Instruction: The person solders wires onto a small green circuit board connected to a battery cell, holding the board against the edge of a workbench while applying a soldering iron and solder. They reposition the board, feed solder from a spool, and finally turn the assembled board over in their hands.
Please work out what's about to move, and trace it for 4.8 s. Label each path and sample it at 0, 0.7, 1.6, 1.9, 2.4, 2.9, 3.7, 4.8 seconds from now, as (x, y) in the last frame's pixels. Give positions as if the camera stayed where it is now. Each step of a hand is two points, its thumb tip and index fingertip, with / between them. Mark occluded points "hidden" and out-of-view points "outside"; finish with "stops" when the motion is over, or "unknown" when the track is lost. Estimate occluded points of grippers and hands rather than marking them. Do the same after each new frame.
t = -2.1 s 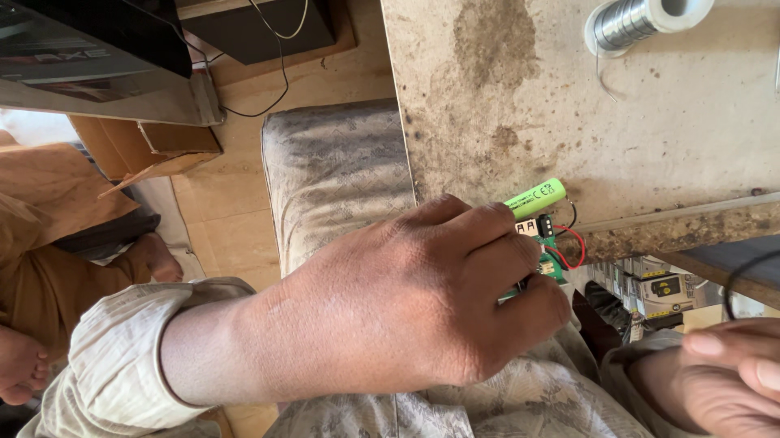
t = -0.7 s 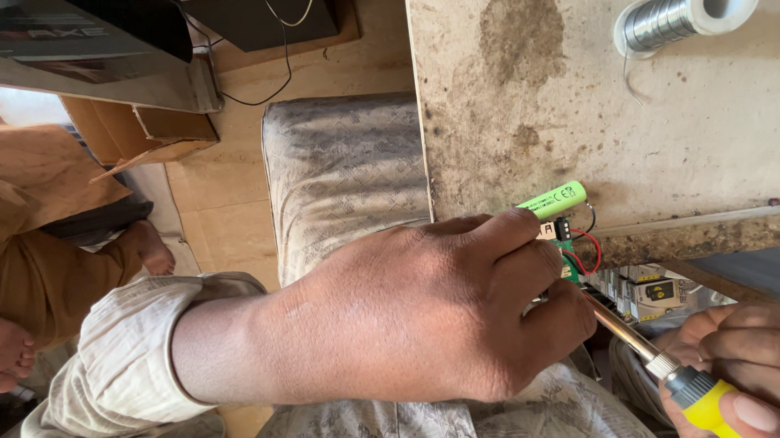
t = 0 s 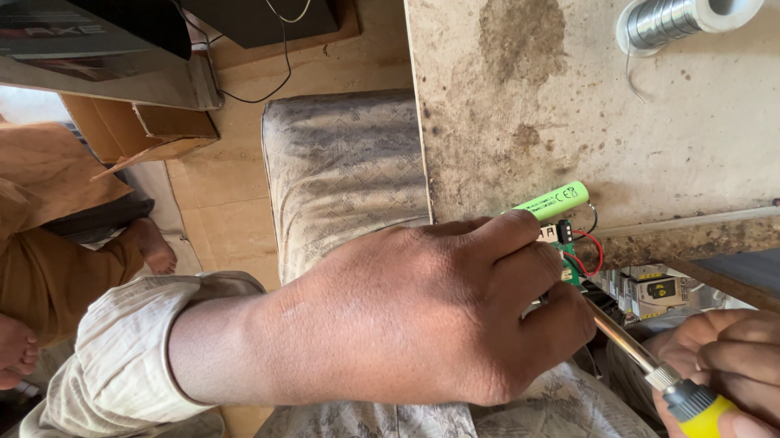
yellow and blue soldering iron: (690, 402) (733, 421) (706, 297) (710, 291) (710, 286) (732, 301) (724, 420) (667, 400)
green circuit board with battery cell: (553, 252) (556, 251) (551, 251) (554, 248) (554, 247) (564, 241) (566, 241) (567, 235)
left hand: (540, 319)/(557, 301) (537, 325)/(560, 306) (530, 322)/(557, 292) (534, 314)/(548, 295) (538, 323)/(572, 297) (544, 305)/(578, 282) (549, 305)/(565, 283) (551, 311)/(551, 291)
right hand: (663, 383)/(696, 385) (732, 426)/(724, 389) (714, 319)/(644, 281) (694, 311)/(599, 272) (686, 307)/(593, 279) (708, 340)/(658, 261) (704, 437)/(687, 390) (660, 366)/(696, 391)

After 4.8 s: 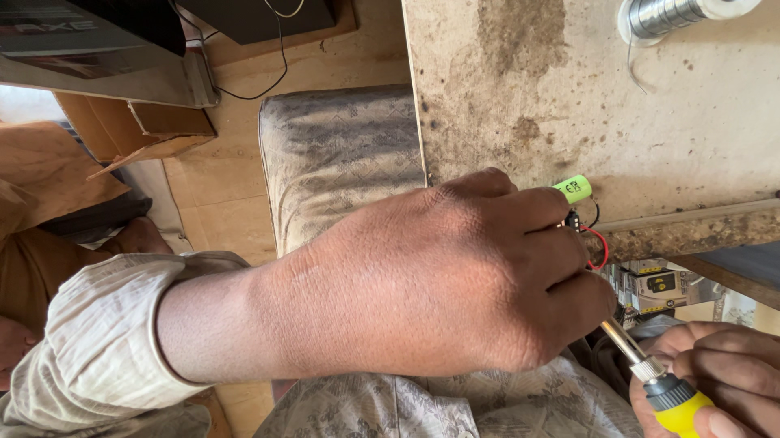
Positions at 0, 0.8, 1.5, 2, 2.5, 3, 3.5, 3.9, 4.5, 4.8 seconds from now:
left hand: (553, 307)/(553, 286) (559, 305)/(550, 286) (548, 314)/(552, 292) (549, 314)/(551, 290) (547, 311)/(542, 291) stops
right hand: (661, 360)/(698, 385) (658, 354)/(691, 380) (630, 356)/(693, 392) (633, 363)/(687, 387) (651, 358)/(676, 371) (648, 358)/(681, 375) (635, 355)/(689, 390) (645, 358)/(676, 386) (655, 351)/(665, 367) (667, 355)/(663, 368)

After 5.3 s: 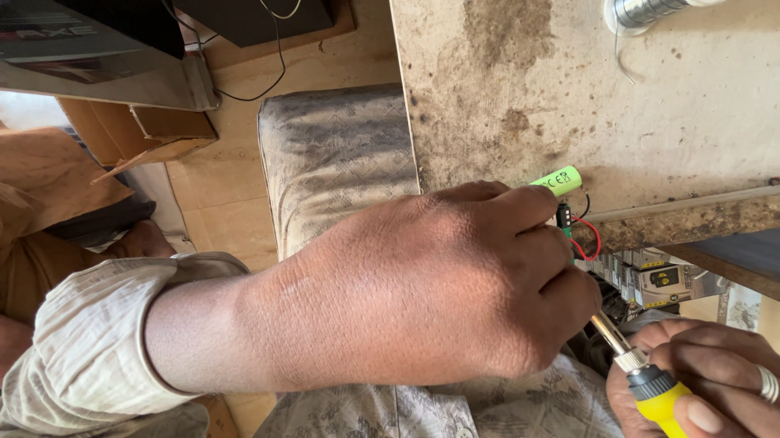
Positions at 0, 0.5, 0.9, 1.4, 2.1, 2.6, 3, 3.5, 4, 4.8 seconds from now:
yellow and blue soldering iron: (651, 383) (647, 385) (648, 385) (671, 402) (689, 402) (660, 387) (650, 385) (649, 386) (703, 424) (678, 321)
green circuit board with battery cell: (563, 225) (564, 225) (562, 225) (560, 232) (563, 230) (564, 229) (562, 227) (564, 231) (566, 235) (583, 225)
right hand: (655, 359)/(650, 371) (632, 348)/(646, 369) (621, 349)/(643, 362) (619, 371)/(656, 379) (713, 418)/(693, 393) (641, 378)/(677, 388) (630, 349)/(667, 376) (629, 345)/(667, 374) (649, 384)/(681, 392) (771, 399)/(704, 341)

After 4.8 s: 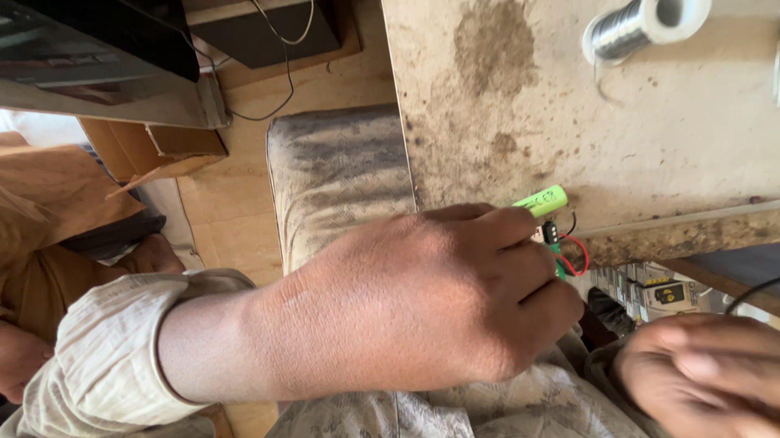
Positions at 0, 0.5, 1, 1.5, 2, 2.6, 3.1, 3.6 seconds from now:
yellow and blue soldering iron: (678, 338) (664, 283) (657, 279) (662, 265) hidden hidden hidden hidden
green circuit board with battery cell: (546, 243) (541, 242) (527, 249) (521, 254) stops
left hand: (531, 308)/(530, 296) (518, 314)/(524, 296) (490, 312)/(495, 293) (503, 342)/(544, 236) (487, 338)/(494, 245) (386, 368)/(362, 289) (383, 305)/(384, 280) (473, 327)/(477, 249)
right hand: (770, 418)/(703, 358) (601, 315)/(605, 256) (624, 305)/(597, 254) (608, 295)/(606, 235) outside outside outside (535, 278)/(565, 274)

